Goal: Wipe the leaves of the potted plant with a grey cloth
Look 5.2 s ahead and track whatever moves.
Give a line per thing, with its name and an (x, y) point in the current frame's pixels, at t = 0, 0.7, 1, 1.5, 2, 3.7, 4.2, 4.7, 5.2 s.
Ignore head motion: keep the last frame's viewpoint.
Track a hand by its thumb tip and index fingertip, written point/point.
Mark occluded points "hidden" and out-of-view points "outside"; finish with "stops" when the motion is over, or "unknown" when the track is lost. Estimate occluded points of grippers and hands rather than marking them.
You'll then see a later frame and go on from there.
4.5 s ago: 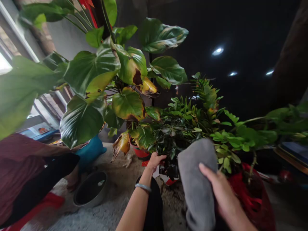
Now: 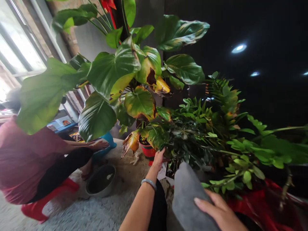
grey cloth: (191, 202) (191, 205) (191, 206) (190, 204) (183, 200) (170, 182) (179, 193) (177, 185) (195, 178)
left hand: (166, 146)/(167, 148) (178, 157)/(174, 150) (180, 159)/(175, 150) stops

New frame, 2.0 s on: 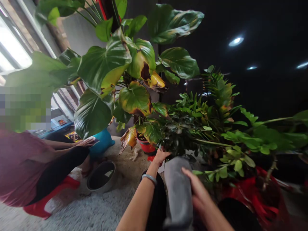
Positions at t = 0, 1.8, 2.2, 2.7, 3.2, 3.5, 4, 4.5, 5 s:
grey cloth: (179, 189) (167, 174) (175, 184) (173, 176) (190, 169) (215, 151) (205, 161) (200, 177) (189, 195)
right hand: (182, 167)/(180, 170) (164, 162)/(163, 163) (171, 167)/(169, 169) (171, 164)/(169, 165) (193, 155)/(190, 159) (212, 149)/(210, 148) (207, 151)/(205, 152) (202, 159)/(200, 160) (189, 178)/(187, 180)

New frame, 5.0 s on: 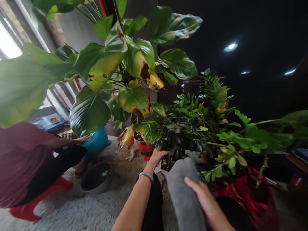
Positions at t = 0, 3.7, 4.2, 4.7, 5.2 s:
grey cloth: (185, 192) (163, 163) (170, 172) (180, 179) (180, 219)
right hand: (185, 176)/(183, 178) (160, 155)/(159, 158) (166, 165)/(166, 169) (176, 170)/(174, 173) (178, 208)/(177, 214)

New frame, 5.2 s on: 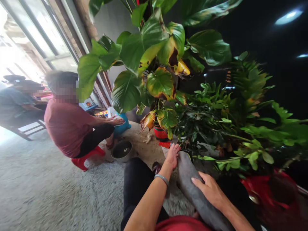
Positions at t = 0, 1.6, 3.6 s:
grey cloth: (193, 185) (205, 160) (199, 163)
left hand: (173, 143)/(180, 144) (192, 137)/(189, 138) (188, 144)/(187, 145)
right hand: (192, 177)/(190, 182) (210, 145)/(203, 151) (206, 146)/(204, 149)

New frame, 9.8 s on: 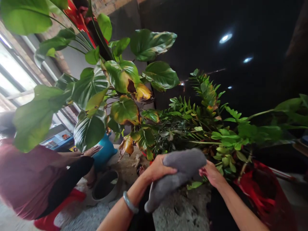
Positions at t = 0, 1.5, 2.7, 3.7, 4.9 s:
grey cloth: (176, 171) (176, 162) (148, 149) (146, 160) (175, 179)
left hand: (176, 170)/(177, 162) (178, 161)/(180, 154) (148, 146)/(145, 144) (147, 153)/(144, 153) (180, 173)/(178, 169)
right hand: (195, 161)/(200, 164) (199, 162)/(202, 161) (195, 162)/(195, 158) (199, 158)/(194, 155) (203, 154)/(193, 156)

